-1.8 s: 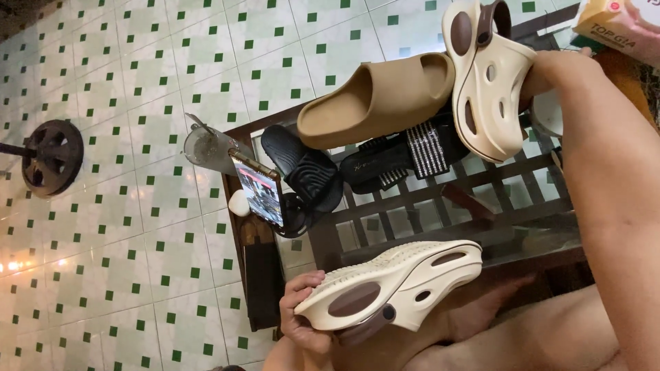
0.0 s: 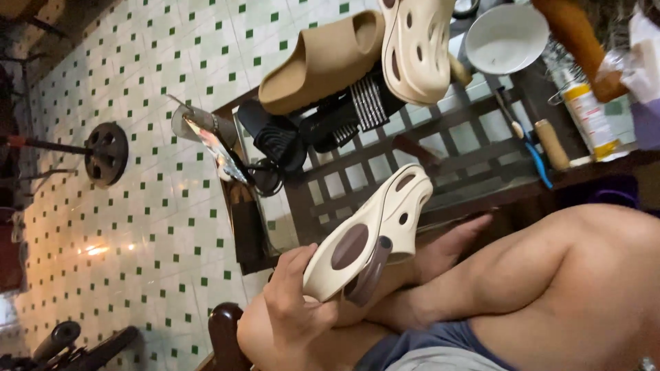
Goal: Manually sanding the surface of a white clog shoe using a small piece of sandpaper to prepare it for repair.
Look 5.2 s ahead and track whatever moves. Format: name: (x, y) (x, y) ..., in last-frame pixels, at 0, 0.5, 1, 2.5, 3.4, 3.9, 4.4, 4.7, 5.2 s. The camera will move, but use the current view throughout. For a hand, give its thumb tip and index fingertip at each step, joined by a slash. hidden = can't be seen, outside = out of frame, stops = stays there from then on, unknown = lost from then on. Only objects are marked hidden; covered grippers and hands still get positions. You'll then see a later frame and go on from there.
white clog with brown strap: (369, 237) (368, 236) (362, 232) (342, 229) (347, 227) (346, 218) (345, 220) (346, 234) (342, 230)
left hand: (339, 278)/(312, 250) (342, 283)/(313, 250) (333, 266)/(305, 241) (344, 254)/(304, 227) (323, 256)/(308, 229) (313, 253)/(300, 225) (339, 253)/(301, 228) (322, 289)/(297, 237) (303, 260)/(288, 238)

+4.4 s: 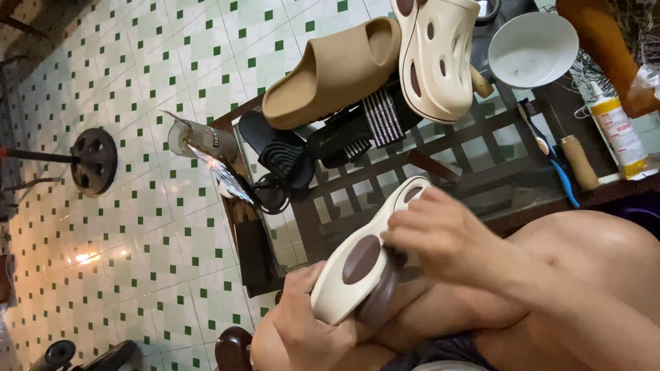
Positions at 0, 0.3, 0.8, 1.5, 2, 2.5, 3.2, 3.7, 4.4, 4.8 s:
white clog with brown strap: (369, 256) (366, 265) (364, 266) (363, 259) (370, 243) (384, 246) (376, 269) (373, 259) (365, 268) (367, 267)
small black piece of sandpaper: hidden hidden hidden hidden hidden hidden (390, 215) (407, 251) (398, 264) (393, 229)
left hand: (364, 292)/(322, 268) (343, 326)/(313, 271) (325, 303)/(305, 275) (318, 301)/(316, 269) (358, 294)/(326, 276) (356, 281)/(339, 271) (331, 274)/(334, 235) (372, 271)/(343, 246) (365, 293)/(337, 257) (343, 280)/(321, 256)
right hand: (398, 222)/(389, 239) (388, 242)/(376, 247) (382, 223)/(387, 220) (373, 229)/(378, 235) (351, 285)/(347, 275) (354, 302)/(346, 291) (391, 221)/(379, 198) (424, 239)/(403, 238) (413, 249)/(395, 250) (408, 223)/(393, 219)

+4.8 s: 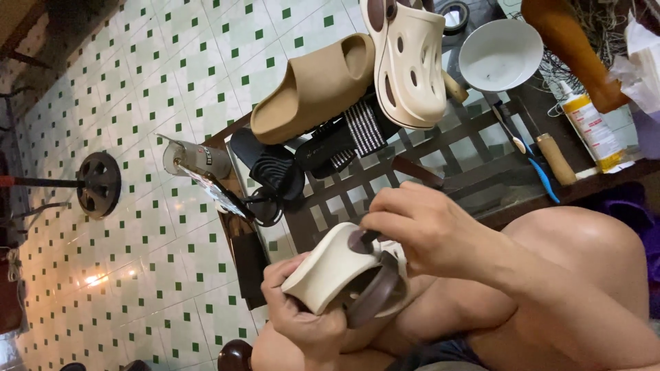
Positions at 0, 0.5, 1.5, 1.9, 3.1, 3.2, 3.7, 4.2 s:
white clog with brown strap: (349, 273) (336, 277) (344, 278) (333, 278) (333, 272) (345, 275) (341, 277) (326, 269)
small black piece of sandpaper: (369, 236) (347, 245) (355, 234) (347, 277) hidden hidden (350, 230) hidden
left hand: (327, 287)/(303, 265) (316, 289)/(293, 270) (334, 295)/(306, 269) (340, 280)/(310, 271) (346, 271)/(312, 264) (332, 272)/(309, 267) (320, 278)/(303, 269) (322, 275)/(304, 271)
right hand: (384, 229)/(368, 226) (347, 260)/(341, 232) (354, 234)/(345, 216) (359, 264)/(332, 259) (368, 278)/(346, 272) (374, 214)/(359, 222) (362, 249)/(351, 231) (336, 287)/(338, 273)

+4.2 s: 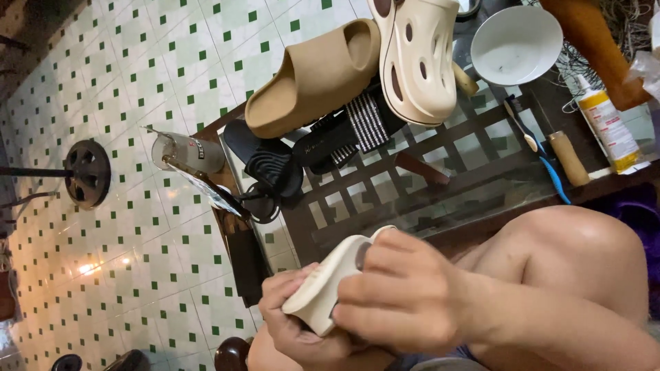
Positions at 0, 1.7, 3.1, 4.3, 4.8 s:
white clog with brown strap: (330, 283) (350, 292) (344, 297) (335, 289) (338, 287)
small black piece of sandpaper: hidden hidden (375, 287) (370, 259) (371, 257)
left hand: (326, 290)/(306, 285) (335, 290)/(312, 283) (356, 306)/(316, 289) (308, 314)/(281, 291) (309, 309)/(284, 289)
right hand: (346, 317)/(347, 298) (449, 299)/(436, 329) (398, 290)/(376, 295) (388, 252)/(374, 256) (392, 251)/(377, 251)

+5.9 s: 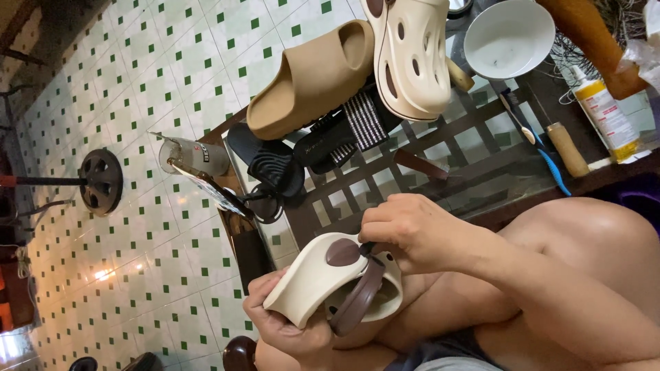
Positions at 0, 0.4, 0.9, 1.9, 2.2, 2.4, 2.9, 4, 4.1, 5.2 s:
white clog with brown strap: (334, 279) (334, 279) (332, 288) (332, 301) (331, 296) (328, 299) (324, 301) (329, 297) stops
small black piece of sandpaper: (366, 248) (366, 248) (348, 276) (352, 274) (357, 242) (352, 244) hidden hidden hidden hidden
left hand: (307, 294)/(280, 284) (302, 286)/(279, 283) (319, 286)/(304, 281) (311, 298)/(294, 293) (289, 299)/(276, 297) (284, 310)/(273, 304) (279, 319)/(268, 312) (285, 316)/(270, 306) (284, 315)/(271, 307) (277, 316)/(269, 306)
right hand: (390, 243)/(377, 244) (387, 244)/(376, 243) (365, 265)/(338, 258) (352, 270)/(356, 265) (369, 243)/(362, 238) (364, 245)/(359, 237) (356, 247)/(360, 241) (358, 242)/(364, 237) stops

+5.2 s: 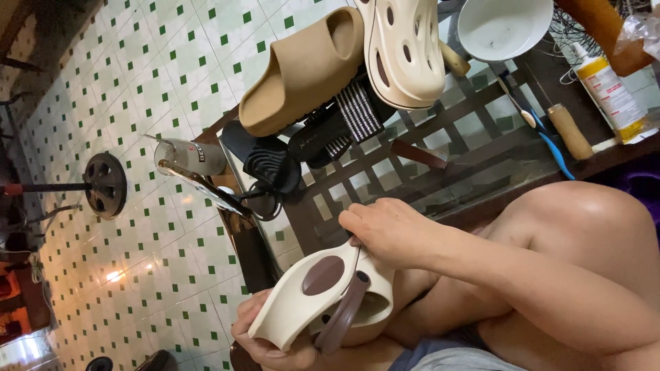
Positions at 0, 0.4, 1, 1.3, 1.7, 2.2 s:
white clog with brown strap: (324, 295) (324, 295) (323, 294) (328, 297) (346, 264) (351, 261)
left hand: (273, 317)/(265, 307) (275, 313)/(263, 307) (278, 315)/(265, 307) (354, 305)/(265, 311) (285, 300)/(284, 290) (321, 296)/(299, 257)
right hand: (355, 238)/(360, 231) (354, 237)/(361, 231) (356, 236)/(362, 230) (359, 240)/(360, 232) (369, 204)/(370, 201) (368, 206)/(371, 200)

